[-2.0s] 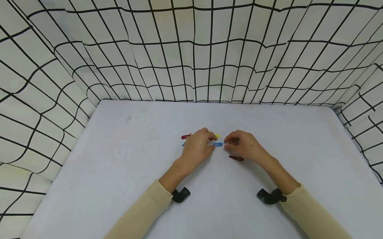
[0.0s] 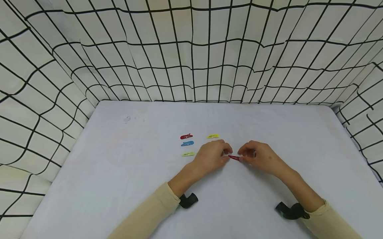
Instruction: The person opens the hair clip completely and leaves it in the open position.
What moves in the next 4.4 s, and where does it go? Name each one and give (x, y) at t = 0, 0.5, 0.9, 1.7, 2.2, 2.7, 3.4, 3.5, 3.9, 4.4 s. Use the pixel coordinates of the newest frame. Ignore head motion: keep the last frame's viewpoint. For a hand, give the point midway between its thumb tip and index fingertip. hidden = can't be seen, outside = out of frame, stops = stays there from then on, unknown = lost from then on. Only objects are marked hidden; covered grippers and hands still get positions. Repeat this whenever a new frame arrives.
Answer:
dark red snap hair clip: (235, 158) (235, 158) (235, 158) (234, 154) (234, 152) (233, 151) stops
right hand: (233, 156) (231, 158) (232, 159) (230, 156) (230, 153) (229, 151) (227, 151) stops

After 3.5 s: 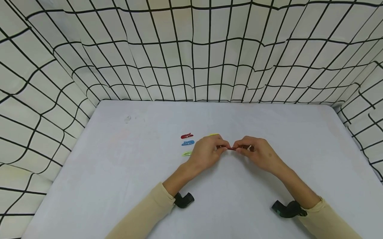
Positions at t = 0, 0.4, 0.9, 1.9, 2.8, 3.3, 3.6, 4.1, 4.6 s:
dark red snap hair clip: (232, 149) (232, 149) (231, 149) (231, 150) (230, 146) (227, 146) (225, 148) (222, 150) (221, 151)
left hand: (221, 149) (220, 148) (220, 148) (219, 150) (219, 147) (216, 147) (214, 148) (211, 150) (209, 151)
right hand: (227, 150) (226, 149) (226, 150) (227, 151) (225, 148) (221, 148) (219, 150) (216, 151) (214, 153)

